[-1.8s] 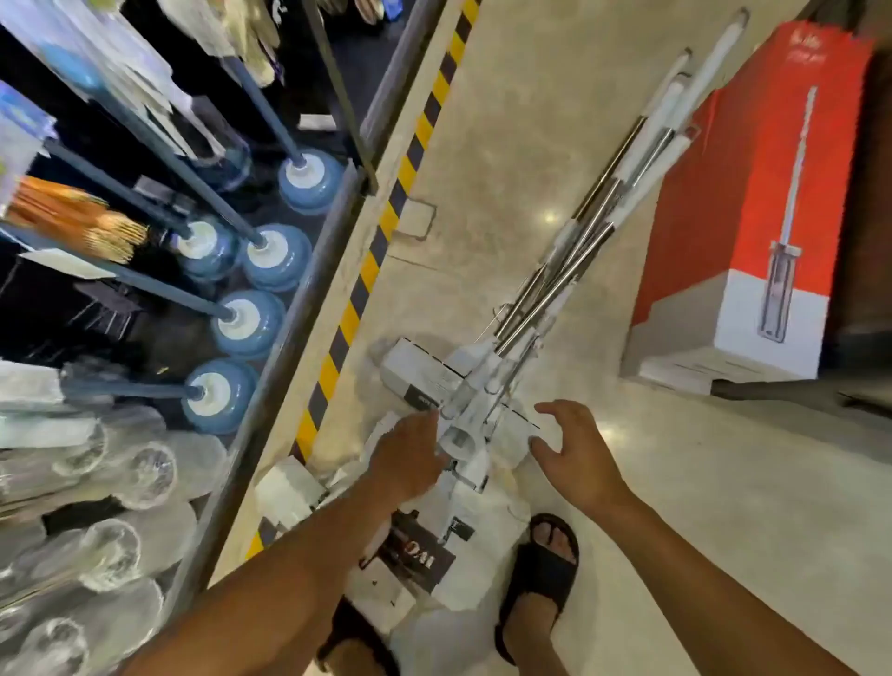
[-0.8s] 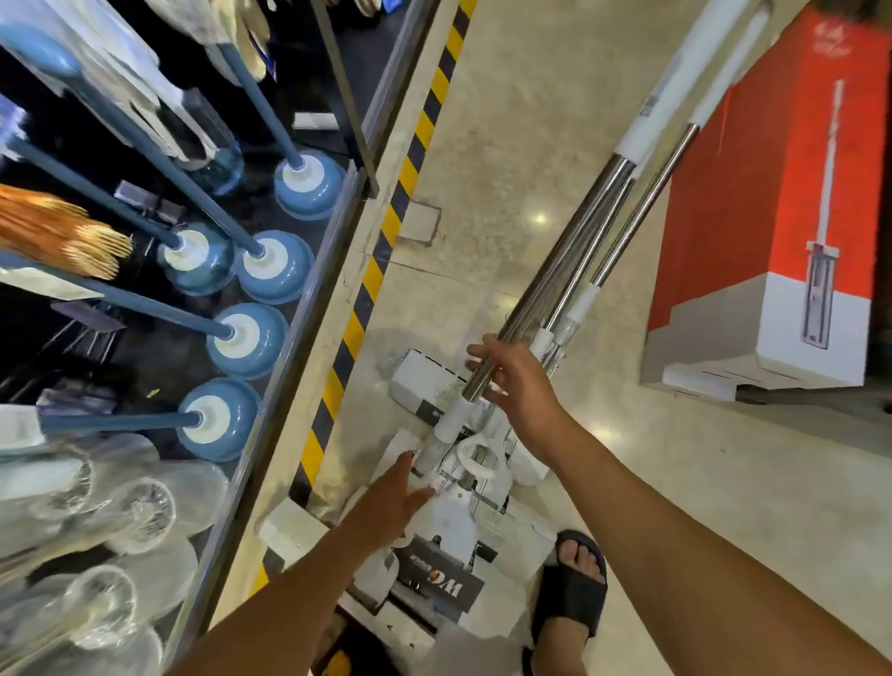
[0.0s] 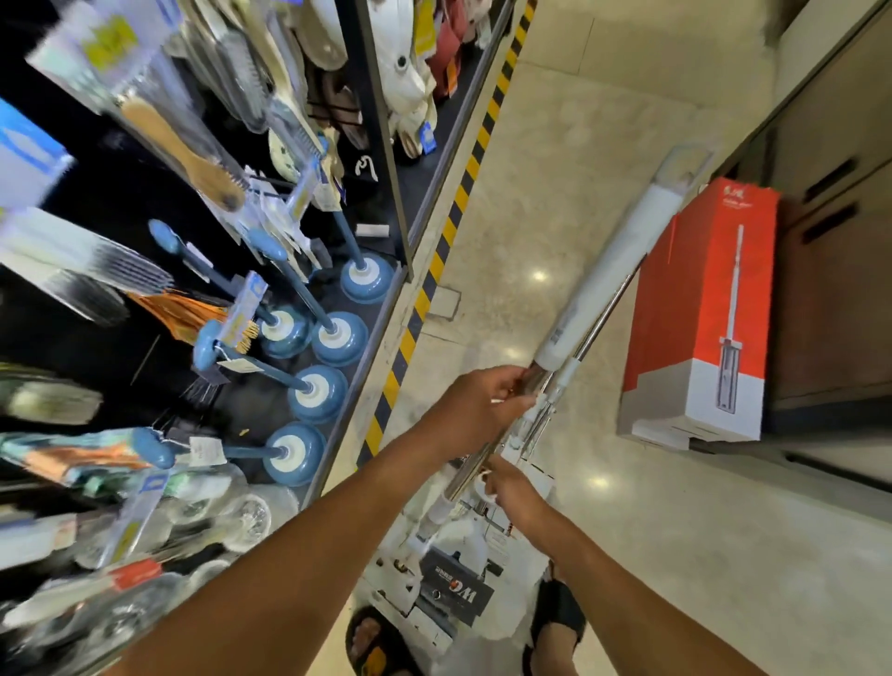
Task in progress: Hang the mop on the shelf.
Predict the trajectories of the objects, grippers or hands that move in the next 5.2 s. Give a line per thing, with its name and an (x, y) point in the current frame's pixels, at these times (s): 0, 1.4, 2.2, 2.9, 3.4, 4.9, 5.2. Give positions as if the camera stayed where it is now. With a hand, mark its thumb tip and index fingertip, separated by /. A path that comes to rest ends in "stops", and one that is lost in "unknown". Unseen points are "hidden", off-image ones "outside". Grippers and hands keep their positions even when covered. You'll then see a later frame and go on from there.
left hand: (530, 398)/(535, 378) outside unknown

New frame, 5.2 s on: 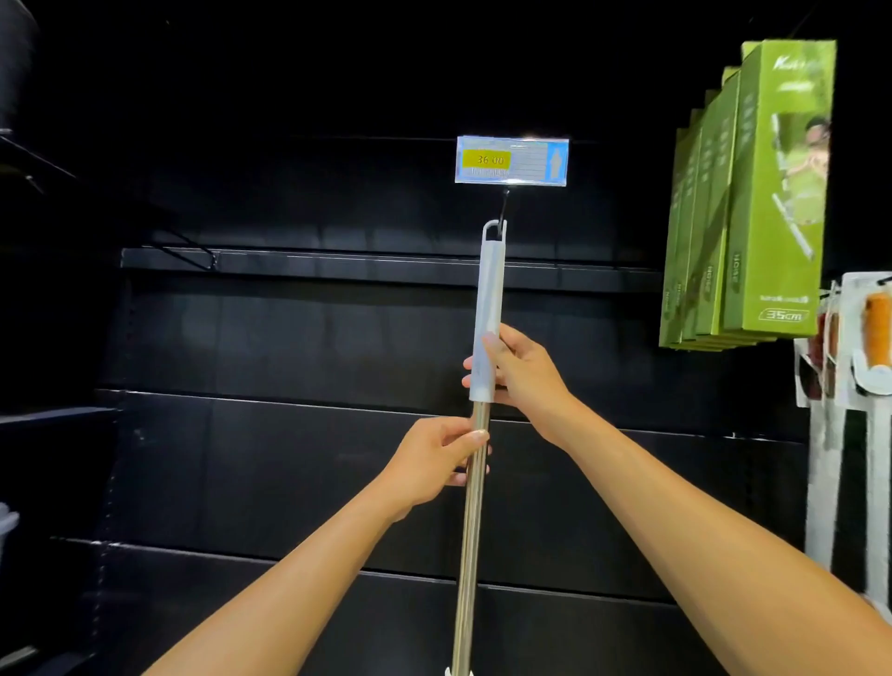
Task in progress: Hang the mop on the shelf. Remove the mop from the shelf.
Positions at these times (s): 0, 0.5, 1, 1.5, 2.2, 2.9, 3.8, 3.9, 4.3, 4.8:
white sponge mop with steel pole: (467, 585) (473, 561) (478, 545) (480, 551) (472, 521) hidden hidden hidden hidden hidden
left hand: (480, 429)/(492, 438) (484, 427)/(491, 435) (486, 428)/(494, 435) (490, 456)/(487, 439) outside unknown
right hand: (485, 334)/(479, 325) (482, 350)/(476, 347) (486, 357)/(482, 353) (493, 388)/(492, 379) outside unknown

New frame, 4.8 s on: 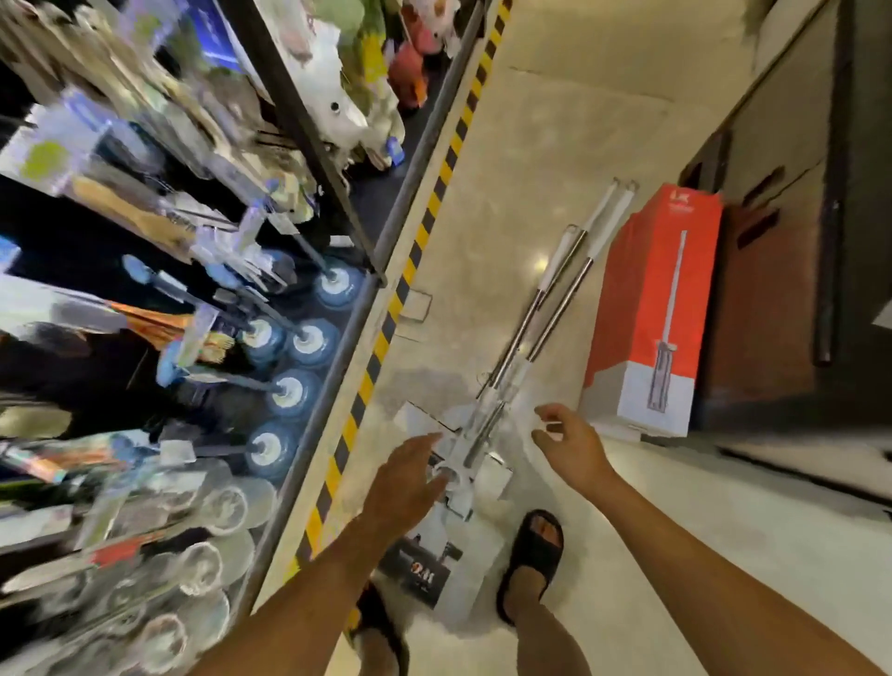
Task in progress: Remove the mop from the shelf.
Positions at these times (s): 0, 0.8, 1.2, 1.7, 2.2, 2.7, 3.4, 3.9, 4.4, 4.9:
white sponge mop with steel pole: (506, 355) (505, 357) (503, 357) (487, 376) (465, 420) (406, 514) outside outside hidden hidden
left hand: (458, 468)/(437, 438) (480, 435)/(476, 430) (463, 447)/(468, 441) (437, 380)/(462, 393) (475, 331)/(510, 353) (445, 459)/(452, 446) outside outside unknown
right hand: (534, 437)/(537, 417) (508, 429)/(508, 416) (494, 410)/(500, 393) (472, 414)/(473, 405) (477, 459)/(471, 430) (442, 392)/(447, 366) outside unknown

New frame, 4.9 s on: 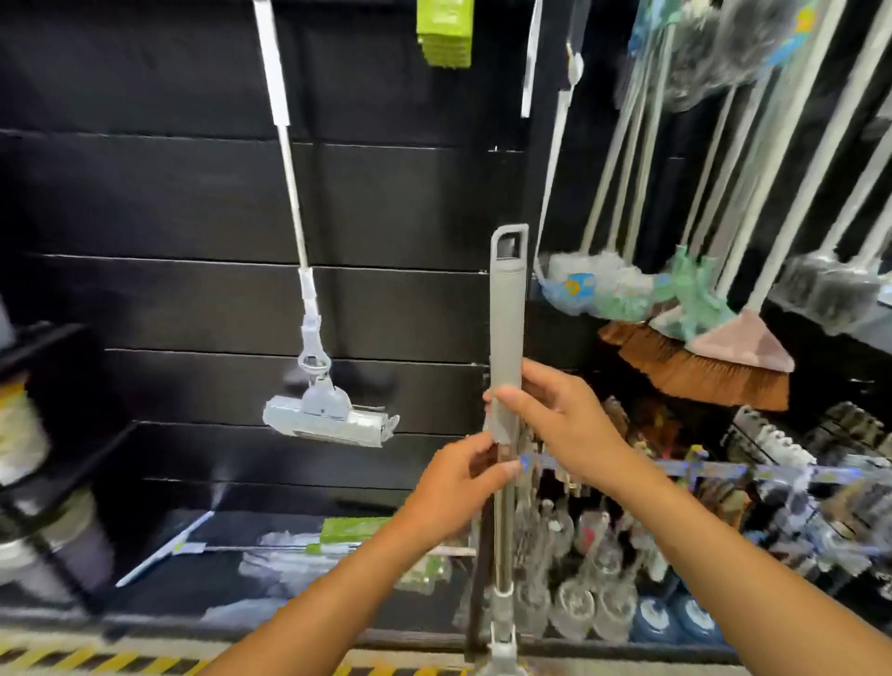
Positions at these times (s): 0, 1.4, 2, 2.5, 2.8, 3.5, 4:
white sponge mop with steel pole: (503, 544) (197, 318) (220, 241) (216, 215) (231, 222) (255, 215) (263, 222)
left hand: (511, 462)/(516, 456) (215, 256)/(229, 274) (235, 172)/(250, 194) (226, 137)/(244, 163) (238, 145)/(256, 169) (264, 153)/(277, 175) (275, 180)/(280, 174)
right hand: (501, 388)/(487, 379) (165, 135)/(160, 149) (186, 44)/(187, 65) outside/(175, 20) (200, 21)/(199, 42) (233, 52)/(235, 71) (255, 81)/(259, 88)

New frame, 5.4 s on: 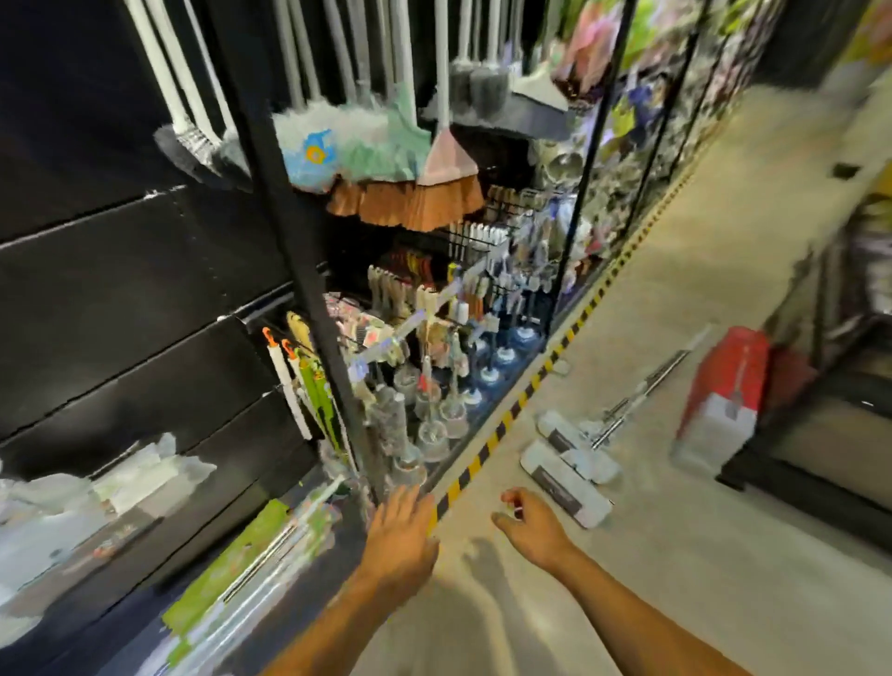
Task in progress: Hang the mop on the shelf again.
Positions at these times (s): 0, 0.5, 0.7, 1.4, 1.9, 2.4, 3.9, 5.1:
white sponge mop with steel pole: (630, 404) (630, 404) (630, 404) (630, 404) (630, 404) (643, 419) (635, 409) (618, 397)
left hand: (438, 532)/(431, 485) (610, 475)/(611, 440) (635, 432)/(637, 404) (670, 365)/(668, 351) (670, 364)/(652, 365) (650, 387)/(640, 399) (701, 304)/(704, 299) (674, 299)/(677, 304)
right hand: (493, 522)/(501, 508) (675, 492)/(681, 485) (702, 453)/(707, 450) (725, 365)/(727, 364) (694, 382)/(693, 380) (673, 407)/(676, 404) (677, 342)/(666, 341) (681, 272)/(682, 286)

